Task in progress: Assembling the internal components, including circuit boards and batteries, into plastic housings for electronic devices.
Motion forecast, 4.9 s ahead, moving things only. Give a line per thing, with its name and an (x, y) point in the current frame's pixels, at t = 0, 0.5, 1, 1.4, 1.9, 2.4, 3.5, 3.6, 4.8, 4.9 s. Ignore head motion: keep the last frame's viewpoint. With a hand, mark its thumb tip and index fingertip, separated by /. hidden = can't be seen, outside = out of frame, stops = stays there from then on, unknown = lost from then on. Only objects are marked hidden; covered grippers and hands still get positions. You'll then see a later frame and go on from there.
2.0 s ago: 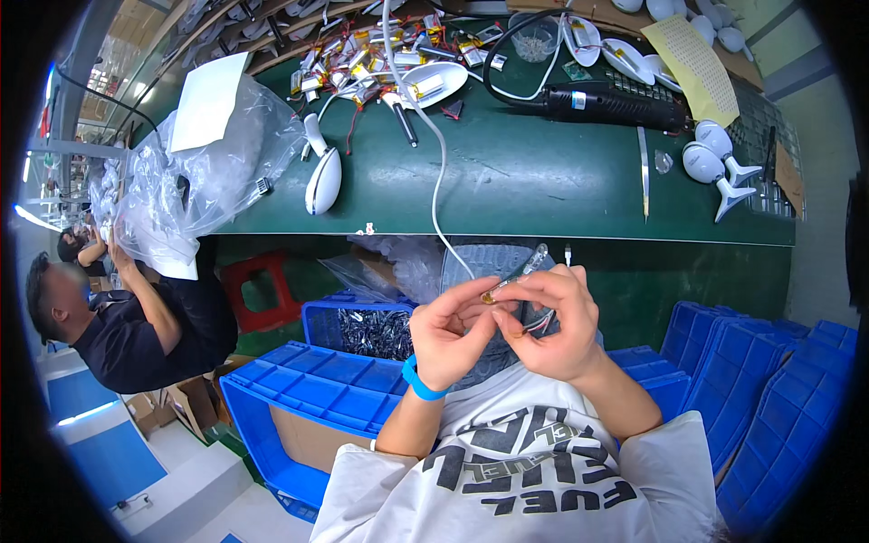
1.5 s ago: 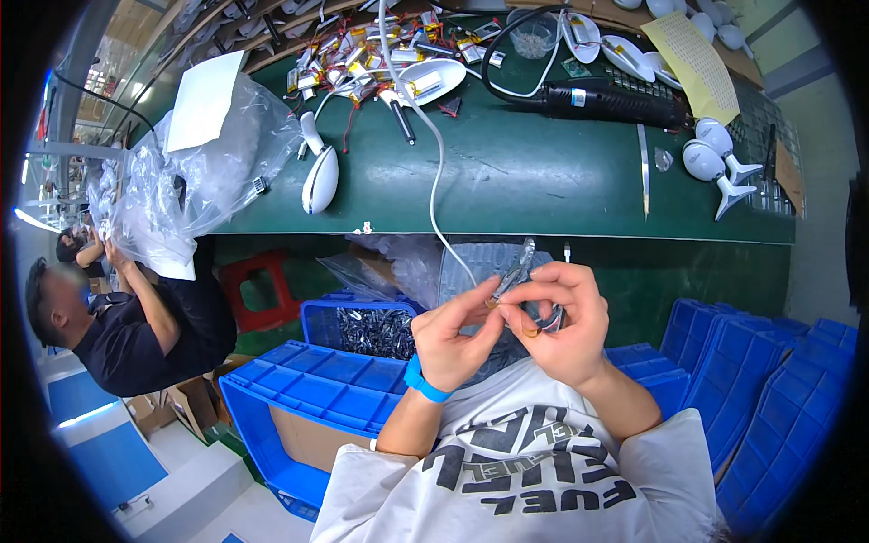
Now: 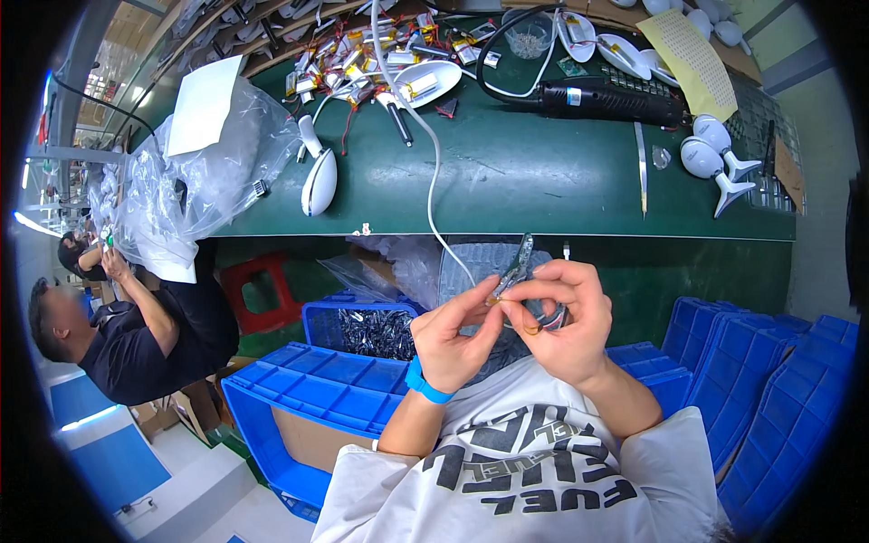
circuit board wired to a silver battery: (513, 276) (514, 275) (515, 276) (515, 276) (517, 281) (517, 280) (501, 278) (493, 288) (485, 307) (485, 307)
left hand: (500, 308)/(491, 276) (501, 308)/(493, 277) (500, 310)/(494, 279) (500, 310)/(494, 279) (499, 313)/(495, 281) (500, 313)/(493, 280) (475, 299)/(477, 284) (466, 296)/(469, 283) (449, 324)/(459, 310) (450, 325)/(460, 312)
right hand: (509, 305)/(540, 275) (507, 308)/(530, 282) (508, 307)/(538, 275) (509, 307)/(536, 273) (511, 303)/(539, 271) (512, 302)/(541, 270) (505, 319)/(509, 289) (518, 313)/(526, 289) (526, 294)/(532, 294) (526, 294)/(532, 295)

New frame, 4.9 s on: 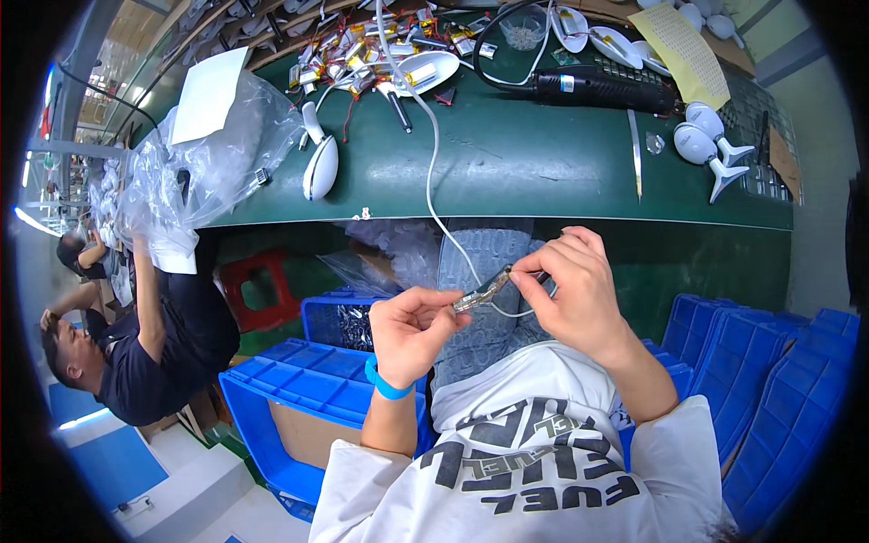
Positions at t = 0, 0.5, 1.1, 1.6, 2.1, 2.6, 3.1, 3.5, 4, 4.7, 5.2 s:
circuit board wired to a silver battery: (483, 291) (482, 300) (488, 298) (487, 297) (486, 306) (487, 306) (495, 306) (505, 307) (504, 282) (530, 289) (533, 288)
left hand: (449, 310)/(458, 297) (438, 313)/(450, 301) (445, 316)/(455, 303) (446, 316)/(456, 303) (439, 320)/(450, 308) (440, 323)/(452, 313) (483, 331)/(487, 309) (496, 330)/(509, 322) (500, 313)/(503, 298) (522, 320)/(514, 306) (519, 343)/(517, 334)
right hand: (524, 276)/(530, 277) (524, 291)/(534, 286) (532, 288)/(542, 283) (533, 281)/(546, 282) (525, 299)/(526, 287) (523, 301)/(526, 294) (518, 298)/(518, 291) (513, 319)/(517, 294) (520, 306)/(530, 269) (528, 282)/(521, 272) (527, 285)/(520, 274)

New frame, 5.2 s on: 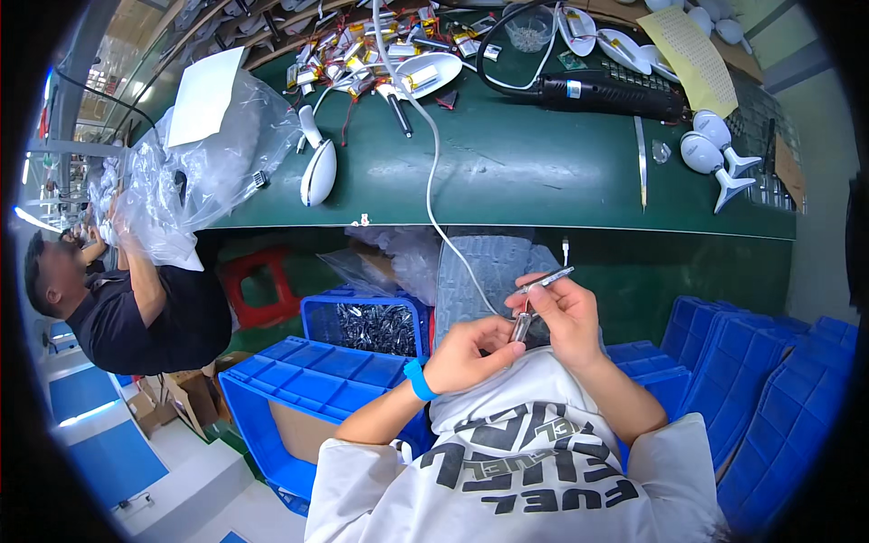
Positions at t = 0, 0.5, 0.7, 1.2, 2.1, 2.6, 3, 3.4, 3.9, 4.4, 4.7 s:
circuit board wired to a silver battery: (534, 296) (556, 298) (571, 303) (553, 301) (545, 339) (537, 353) (540, 355) (540, 352) (542, 349) (534, 345) (529, 344)
white plastic housing with ribbon cable: (318, 162) (318, 162) (318, 162) (294, 181) (449, 363) (464, 376) (476, 373) (468, 370) (425, 333) (399, 324) (390, 314)
left hand: (519, 351)/(517, 341) (481, 317)/(478, 302) (350, 207)/(328, 191) (301, 185)/(283, 169) (483, 378)/(467, 350) (503, 365)/(492, 350) (502, 365)/(487, 356) (494, 365)/(479, 356) (454, 332)/(431, 329) (419, 319)/(396, 316) (393, 298)/(383, 299)
right hand: (528, 295)/(521, 282) (546, 305)/(553, 286) (565, 308)/(570, 294) (541, 312)/(542, 292) (531, 355)/(542, 325) (519, 370)/(525, 347) (517, 369)/(522, 345) (519, 367)/(528, 345) (524, 363)/(534, 342) (519, 360)/(527, 339) (512, 359)/(519, 340)

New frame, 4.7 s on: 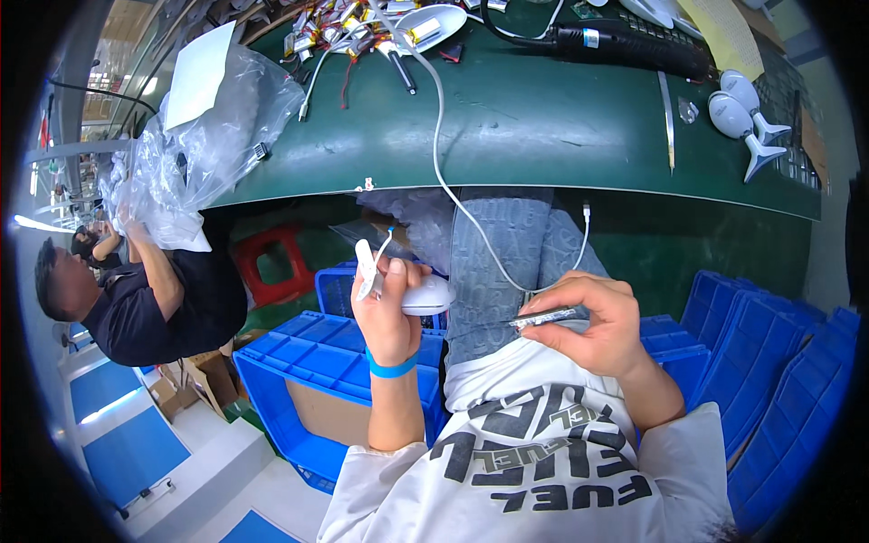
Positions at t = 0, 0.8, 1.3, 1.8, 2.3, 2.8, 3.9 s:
circuit board wired to a silver battery: (547, 318) (554, 295) (560, 306) (559, 302) (557, 301) (555, 301) (540, 282)
white plastic housing with ribbon cable: (398, 285) (449, 325) (471, 328) (473, 326) (472, 327) (469, 325) (464, 312)
left hand: (401, 267)/(390, 269) (481, 328)/(465, 311) (502, 325)/(497, 314) (509, 325)/(503, 316) (512, 322)/(503, 310) (500, 317)/(497, 310) (490, 301)/(488, 295)
right hand: (528, 333)/(536, 313) (540, 308)/(534, 305) (521, 323)/(525, 313) (521, 316)/(524, 308) (519, 315)/(521, 309) (517, 320)/(517, 311) (518, 310)/(505, 281)

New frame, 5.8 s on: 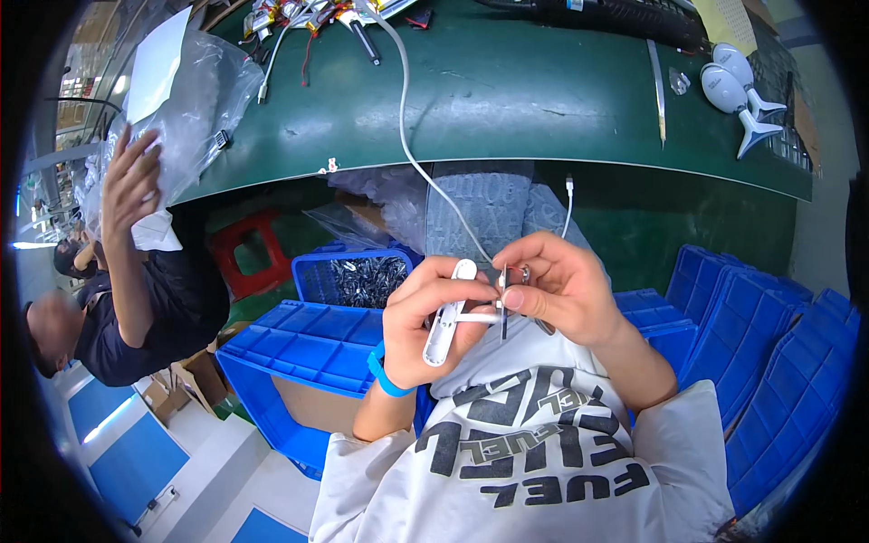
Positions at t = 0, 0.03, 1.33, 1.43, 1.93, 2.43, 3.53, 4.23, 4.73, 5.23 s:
left hand: (489, 313)/(486, 291) (491, 317)/(489, 293) (495, 321)/(484, 292) (497, 316)/(485, 292) (503, 324)/(485, 301) (476, 294)/(465, 296) (472, 286)/(464, 296) (486, 304)/(473, 296) (482, 307)/(477, 300) (480, 311)/(473, 303)

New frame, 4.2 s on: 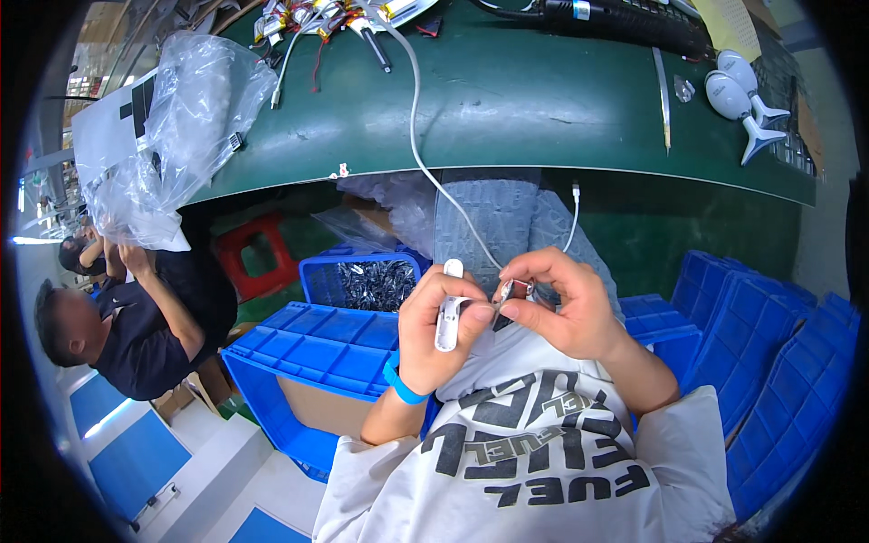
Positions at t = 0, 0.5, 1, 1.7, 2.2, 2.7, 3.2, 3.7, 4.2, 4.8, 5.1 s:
circuit board wired to a silver battery: (506, 297) (505, 297) (505, 304) (506, 300) (506, 298) (505, 293) (511, 316) (526, 345) (524, 349) (480, 288) (484, 287)
white plastic housing with ribbon cable: (449, 311) (451, 315) (447, 318) (447, 325) (449, 329) (451, 326) (449, 335) (450, 359) (447, 363) (439, 327) (441, 326)
left hand: (492, 308)/(479, 301) (487, 311)/(483, 304) (486, 315)/(479, 307) (489, 318)/(480, 310) (490, 321)/(488, 303) (484, 312)/(484, 297) (494, 332)/(492, 316) (504, 366)/(498, 352) (504, 374)/(500, 359) (480, 313)/(473, 309) (477, 317)/(477, 308)

